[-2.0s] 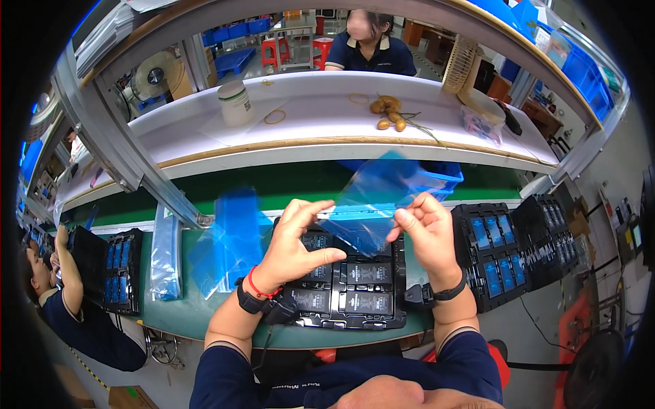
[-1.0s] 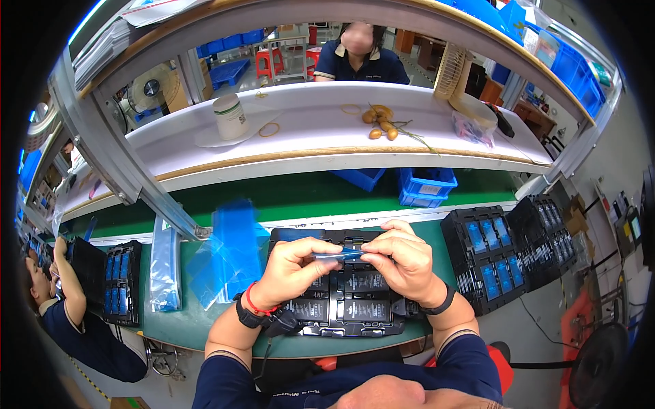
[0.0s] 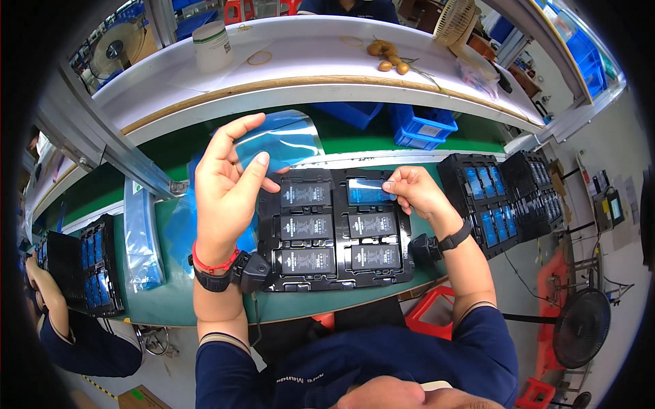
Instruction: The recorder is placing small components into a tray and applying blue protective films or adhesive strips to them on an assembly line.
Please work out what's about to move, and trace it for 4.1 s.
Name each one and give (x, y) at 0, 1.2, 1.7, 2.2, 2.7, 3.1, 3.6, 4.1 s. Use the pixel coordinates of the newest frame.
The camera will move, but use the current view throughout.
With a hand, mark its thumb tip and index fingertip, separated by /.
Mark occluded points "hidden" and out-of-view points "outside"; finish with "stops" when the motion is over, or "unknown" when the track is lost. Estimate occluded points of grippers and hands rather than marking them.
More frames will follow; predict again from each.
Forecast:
clear backing sheet for blue films: (280, 143) (286, 151) (334, 176) (341, 199) (267, 145) (269, 151) stops
blue protective film: hidden hidden hidden (365, 208) (376, 223) (372, 224) stops
left hand: (269, 154)/(263, 117) (277, 162)/(274, 122) (317, 188)/(324, 146) (338, 214)/(337, 205) (249, 151)/(250, 129) (253, 154)/(250, 125) (258, 155)/(257, 126) (258, 156)/(260, 128)
right hand: (383, 185)/(392, 188) (378, 188)/(386, 190) (371, 197)/(386, 159) (389, 208)/(395, 202) (388, 212)/(392, 213) (383, 212)/(387, 215) stops

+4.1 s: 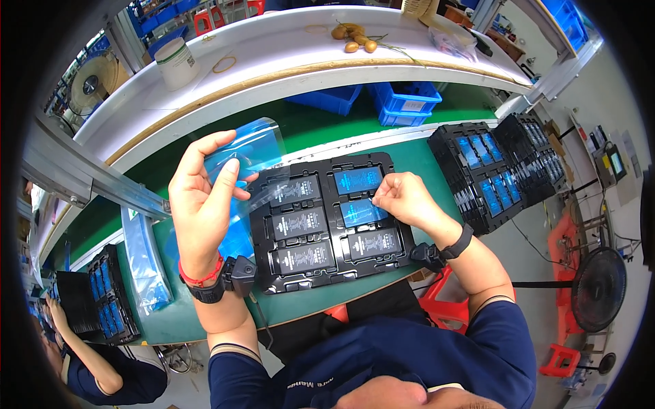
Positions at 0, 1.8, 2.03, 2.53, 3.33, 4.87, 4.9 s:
clear backing sheet for blue films: (249, 155) (239, 146) (253, 153) (344, 221) (349, 218) (236, 140) (236, 140)
blue protective film: hidden hidden hidden (356, 222) (362, 220) (377, 237) (376, 237)
left hand: (234, 162)/(231, 133) (238, 162)/(236, 142) (254, 173)/(252, 144) (339, 231)/(351, 195) (342, 233)/(337, 215) (239, 176)/(234, 142) (239, 176)/(234, 142)
right hand: (377, 200)/(382, 200) (389, 270)/(388, 215) (390, 276)/(394, 208) (372, 232)/(380, 211) (401, 223)/(408, 218) (389, 225)/(400, 228) (389, 226)/(400, 228)

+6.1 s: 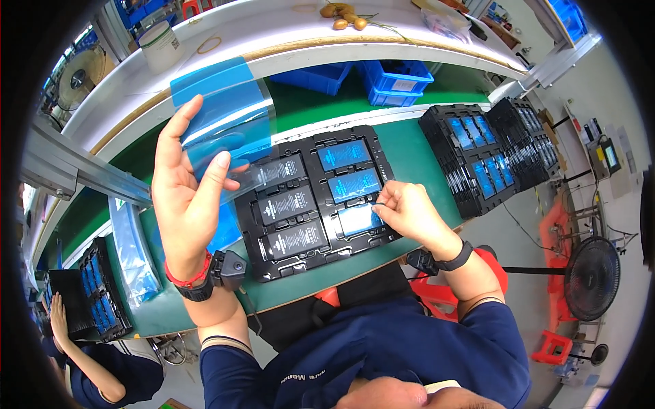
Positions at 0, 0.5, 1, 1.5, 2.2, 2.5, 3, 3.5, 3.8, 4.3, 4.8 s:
clear backing sheet for blue films: (225, 118) (239, 110) (238, 109) (248, 106) (246, 142) (232, 155) (114, 178) (125, 185) (125, 183) (131, 183) (132, 183)
blue protective film: hidden hidden hidden hidden hidden (239, 153) (276, 138) (282, 166) stops
left hand: (226, 152)/(197, 98) (233, 156)/(215, 100) (232, 149)/(209, 98) (250, 158)/(240, 105) (237, 153)/(236, 131) (222, 161)/(221, 158) (91, 218)/(100, 168) (107, 185)/(101, 167) (108, 183)/(100, 162) stops
right hand: (377, 208)/(384, 204) (376, 167)/(384, 149) (387, 205)/(387, 196) (392, 209)/(393, 200) (289, 152)/(281, 112) (269, 148)/(266, 135) (299, 125)/(308, 129) (297, 152)/(308, 154) stops

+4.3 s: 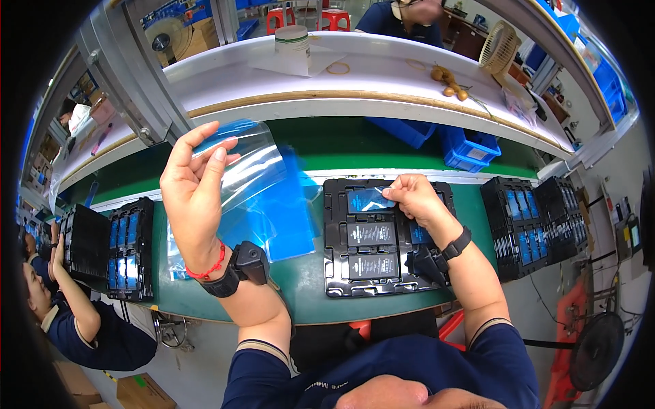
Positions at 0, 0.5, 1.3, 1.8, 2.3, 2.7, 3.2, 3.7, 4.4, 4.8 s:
clear backing sheet for blue films: (244, 161) (245, 161) (239, 140) (262, 144) (383, 183) (384, 195) (280, 135) (272, 142) (279, 125) (285, 148)
blue protective film: hidden hidden hidden hidden hidden (397, 196) (380, 229) (370, 232) stops
left hand: (221, 147)/(214, 122) (220, 147)/(214, 124) (225, 147)/(220, 123) (251, 144)/(241, 110) (375, 200)/(382, 146) (376, 203)/(371, 204) (231, 119)/(238, 106) (253, 125)/(248, 103) (257, 128)/(251, 104) (262, 132)/(259, 105)
right hand: (383, 192)/(392, 196) (384, 192)/(392, 195) (381, 194)/(389, 197) (377, 200)/(386, 187) (403, 196)/(411, 170) (413, 210)/(418, 199) (400, 223)/(407, 228) (386, 224)/(395, 232) (385, 225)/(393, 231) (384, 230)/(394, 233)

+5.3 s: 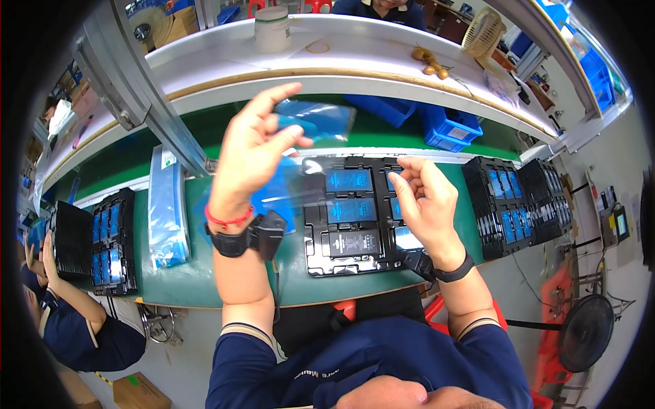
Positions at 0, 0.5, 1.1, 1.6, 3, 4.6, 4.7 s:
clear backing sheet for blue films: (310, 138) (364, 169) (340, 207) (337, 219) (298, 178) (301, 178) (304, 178)
blue protective film: hidden (371, 163) (404, 158) (384, 187) (352, 245) stops
left hand: (301, 132)/(297, 91) (363, 187)/(387, 133) (382, 163)/(381, 182) (375, 184)/(359, 204) (311, 129)/(317, 127) (315, 128)/(320, 126) (321, 131)/(321, 129)
right hand: (393, 179)/(403, 166) (385, 186)/(388, 173) (419, 174)/(421, 167) (399, 191)/(402, 186) (368, 238)/(376, 244) stops

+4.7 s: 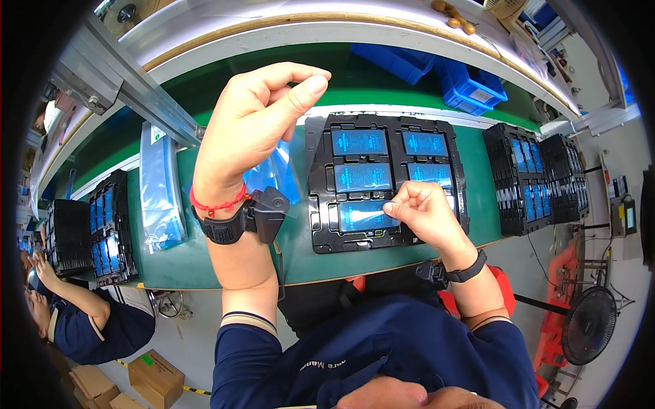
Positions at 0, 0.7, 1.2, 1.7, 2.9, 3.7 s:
black tray of six batteries: (396, 178) (396, 178) (396, 178) (394, 177) (397, 174) (537, 193)
blue protective film: (425, 144) (425, 144) (425, 144) (427, 143) (443, 142) (549, 173)
blue protective film: (429, 174) (429, 174) (429, 174) (432, 175) (446, 174) (556, 212)
blue protective film: (450, 206) (450, 206) (450, 206) (437, 209) (455, 212) (546, 215)
blue protective film: (359, 142) (359, 142) (359, 142) (362, 141) (376, 143) (539, 172)
blue protective film: (362, 177) (362, 177) (362, 177) (360, 176) (358, 174) (522, 171)
blue protective film: (367, 215) (365, 215) (363, 215) (362, 213) (367, 215) (530, 216)
left hand: (328, 82)/(328, 81) (332, 86)/(331, 85) (332, 88)/(332, 85) (326, 87)/(330, 84) (315, 96)/(320, 96) (316, 93)/(316, 96)
right hand: (385, 207)/(396, 214) (384, 207)/(396, 214) (382, 209)/(393, 214) (456, 187)/(472, 182) (459, 180)/(450, 169) (542, 228)/(543, 228)

